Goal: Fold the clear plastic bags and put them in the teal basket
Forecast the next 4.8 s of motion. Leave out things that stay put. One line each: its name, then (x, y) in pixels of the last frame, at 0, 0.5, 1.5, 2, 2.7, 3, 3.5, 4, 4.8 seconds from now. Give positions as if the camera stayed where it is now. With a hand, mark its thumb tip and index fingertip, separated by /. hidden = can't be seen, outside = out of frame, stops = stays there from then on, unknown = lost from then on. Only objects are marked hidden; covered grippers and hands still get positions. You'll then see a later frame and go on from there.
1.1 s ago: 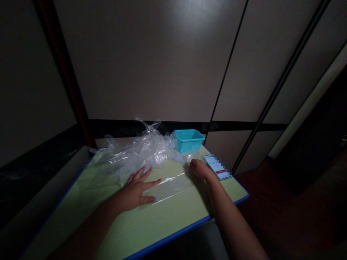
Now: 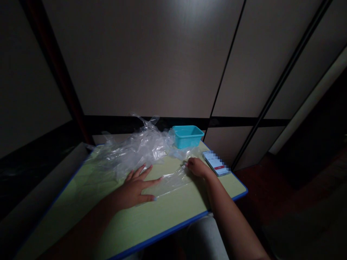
right hand: (186, 165)/(188, 167) (188, 166)/(189, 167) (189, 158)/(190, 158) (194, 151)/(194, 153) (190, 158)/(190, 159) unknown

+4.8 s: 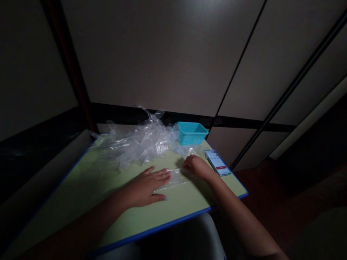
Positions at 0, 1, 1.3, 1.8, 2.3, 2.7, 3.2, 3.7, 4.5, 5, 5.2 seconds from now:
left hand: (166, 199)/(174, 179) (172, 176)/(179, 168) (173, 176)/(180, 171) stops
right hand: (186, 168)/(183, 169) (186, 172)/(181, 172) (186, 172)/(181, 172) (189, 174)/(181, 163) (179, 186)/(178, 164) (175, 183)/(179, 167) (184, 180)/(185, 166) (188, 177)/(190, 166) (183, 178)/(185, 167) (185, 177)/(190, 165) (186, 176)/(191, 163)

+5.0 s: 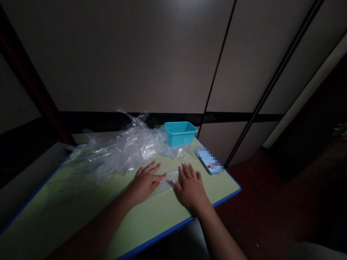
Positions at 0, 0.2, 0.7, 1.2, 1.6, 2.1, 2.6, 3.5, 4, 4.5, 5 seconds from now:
right hand: (174, 181)/(180, 167) (174, 181)/(181, 166) (170, 186)/(172, 170) (173, 182)/(180, 168) (170, 187)/(171, 170) (173, 183)/(176, 170) (175, 180)/(180, 168) (170, 183)/(172, 170) unknown

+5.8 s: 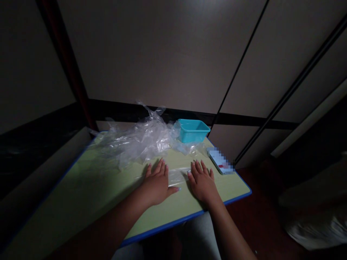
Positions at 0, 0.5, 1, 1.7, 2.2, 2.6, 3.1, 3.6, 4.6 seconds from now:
flattened clear plastic bag: (176, 177) (174, 175) (173, 175) (168, 175) stops
left hand: (178, 188)/(169, 168) (176, 184)/(168, 165) (167, 177)/(169, 160) (162, 169)/(167, 160) (147, 148)/(157, 159) (130, 143)/(138, 153) (127, 142)/(130, 156) (123, 142)/(123, 160) (149, 151)/(147, 160)

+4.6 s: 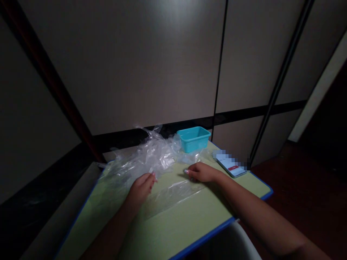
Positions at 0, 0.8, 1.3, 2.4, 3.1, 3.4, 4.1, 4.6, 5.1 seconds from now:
flattened clear plastic bag: (175, 194) (175, 194) (175, 194) (175, 194) (175, 194) (175, 194) (175, 187) stops
left hand: (154, 172)/(154, 181) (166, 194)/(159, 196) (166, 193)/(158, 198) (162, 187)/(156, 196) (161, 186)/(155, 195) (161, 186)/(155, 195) (158, 180)/(153, 191) stops
right hand: (187, 173)/(193, 180) (188, 169)/(193, 177) (190, 166)/(195, 174) (192, 163)/(192, 164) (190, 169)/(195, 176) (190, 170)/(193, 173) (186, 181)/(183, 166) (186, 186)/(182, 169) (195, 162)/(194, 166)

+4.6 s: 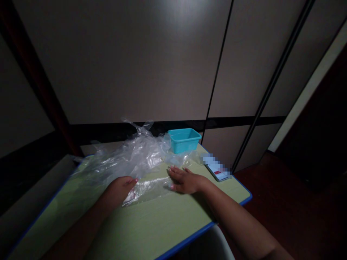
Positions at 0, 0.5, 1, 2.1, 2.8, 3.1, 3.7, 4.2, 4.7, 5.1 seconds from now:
right hand: (170, 188)/(167, 170) (181, 163)/(180, 167) (180, 165)/(179, 169) (176, 169)/(178, 177) (179, 162)/(177, 170) (179, 161)/(178, 170) (180, 160)/(178, 170) (174, 177)/(171, 169) (170, 190)/(165, 174) (180, 165)/(177, 156)

